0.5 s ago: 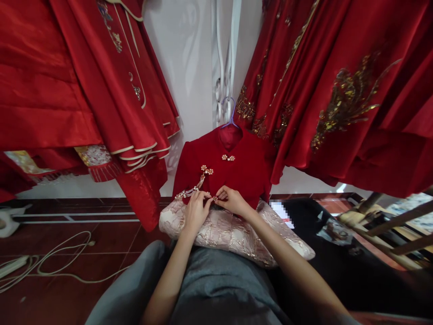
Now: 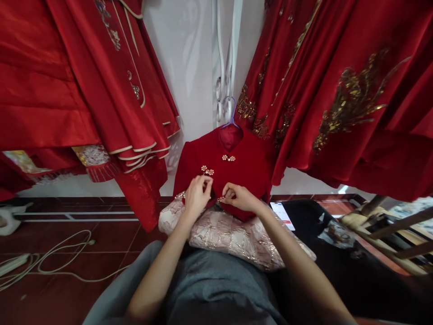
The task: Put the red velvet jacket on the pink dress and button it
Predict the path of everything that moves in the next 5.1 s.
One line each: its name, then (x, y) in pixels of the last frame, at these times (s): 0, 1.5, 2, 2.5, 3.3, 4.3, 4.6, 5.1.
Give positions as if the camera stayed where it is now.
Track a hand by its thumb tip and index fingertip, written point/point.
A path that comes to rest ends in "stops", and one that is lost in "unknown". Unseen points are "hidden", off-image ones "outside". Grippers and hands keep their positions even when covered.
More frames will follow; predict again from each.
red velvet jacket: (225, 172) (230, 177) (231, 177) (229, 176) (230, 177) (184, 185) (182, 195) (182, 195)
pink brocade dress: (230, 237) (230, 237) (230, 237) (230, 237) (230, 237) (230, 212) stops
left hand: (210, 182)/(211, 181) (231, 160)/(230, 162) (230, 158)/(230, 161) (230, 158)/(231, 159) (210, 153)/(217, 138) (181, 168)/(183, 162) (192, 141)/(195, 138) (183, 154)/(178, 160)
right hand: (223, 201)/(224, 196) (239, 212)/(238, 207) (238, 211)/(237, 205) (236, 210)/(235, 205) (224, 158)/(225, 157) (264, 139)/(267, 152) (270, 142)/(270, 144) (283, 156)/(280, 155)

